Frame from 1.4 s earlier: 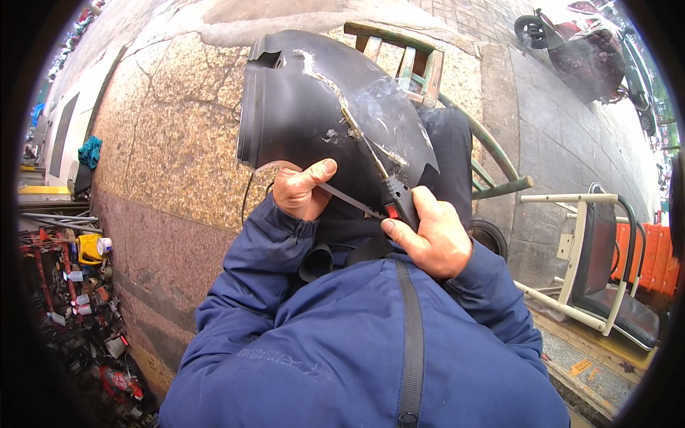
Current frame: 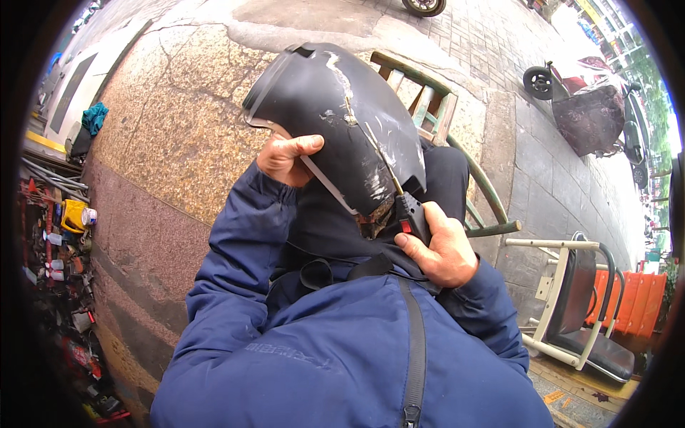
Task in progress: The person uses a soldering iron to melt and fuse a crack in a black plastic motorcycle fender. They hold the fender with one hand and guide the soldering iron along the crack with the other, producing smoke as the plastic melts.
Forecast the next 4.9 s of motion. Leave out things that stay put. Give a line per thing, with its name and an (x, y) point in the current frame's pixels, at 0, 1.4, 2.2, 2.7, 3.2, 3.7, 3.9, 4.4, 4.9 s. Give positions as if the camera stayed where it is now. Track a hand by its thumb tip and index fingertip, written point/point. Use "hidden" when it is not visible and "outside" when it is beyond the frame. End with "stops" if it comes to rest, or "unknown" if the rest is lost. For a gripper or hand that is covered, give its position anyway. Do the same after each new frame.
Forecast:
black plastic motorcycle fender: (342, 126) (352, 108) stops
thin gray plastic welding strip: (324, 180) (320, 167) stops
left hand: (318, 140)/(338, 119) (322, 123)/(343, 99) (325, 122)/(347, 95) (325, 124)/(343, 96) (323, 121)/(344, 102) (317, 121)/(344, 106) (320, 120)/(344, 104) (318, 118)/(345, 110) (315, 117)/(342, 110)
right hand: (397, 238)/(418, 222) (392, 227)/(407, 211) (390, 227)/(406, 213) (390, 227)/(405, 211) (389, 230)/(406, 215) (403, 231)/(413, 214) (400, 233)/(413, 218) (392, 233)/(406, 218) (392, 236)/(406, 221)

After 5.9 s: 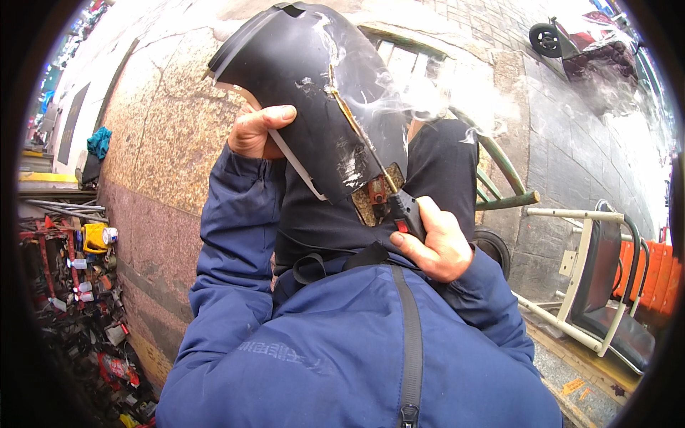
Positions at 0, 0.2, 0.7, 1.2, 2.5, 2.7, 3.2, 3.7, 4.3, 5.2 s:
soldering iron with black handle and red switch: (396, 194) (390, 181) (384, 174) (383, 173) (383, 177) (388, 174) (386, 176) (382, 173) (379, 174) (384, 182)
right hand: (390, 237)/(407, 217) (389, 228)/(404, 208) (381, 220)/(400, 202) (380, 220)/(400, 200) (381, 222)/(396, 200) (383, 220)/(400, 199) (383, 221)/(398, 201) (379, 220)/(396, 200) (377, 219)/(395, 199) (382, 228)/(398, 208)

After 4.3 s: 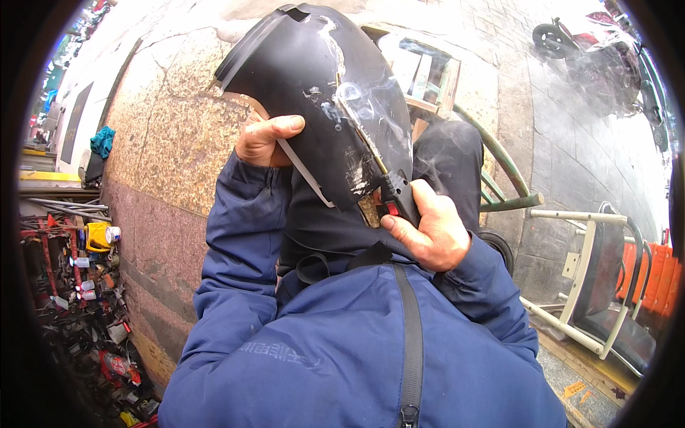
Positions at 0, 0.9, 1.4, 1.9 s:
left hand: (293, 121)/(320, 97) (285, 119)/(322, 108) (284, 121)/(321, 111) (281, 120)/(314, 113)

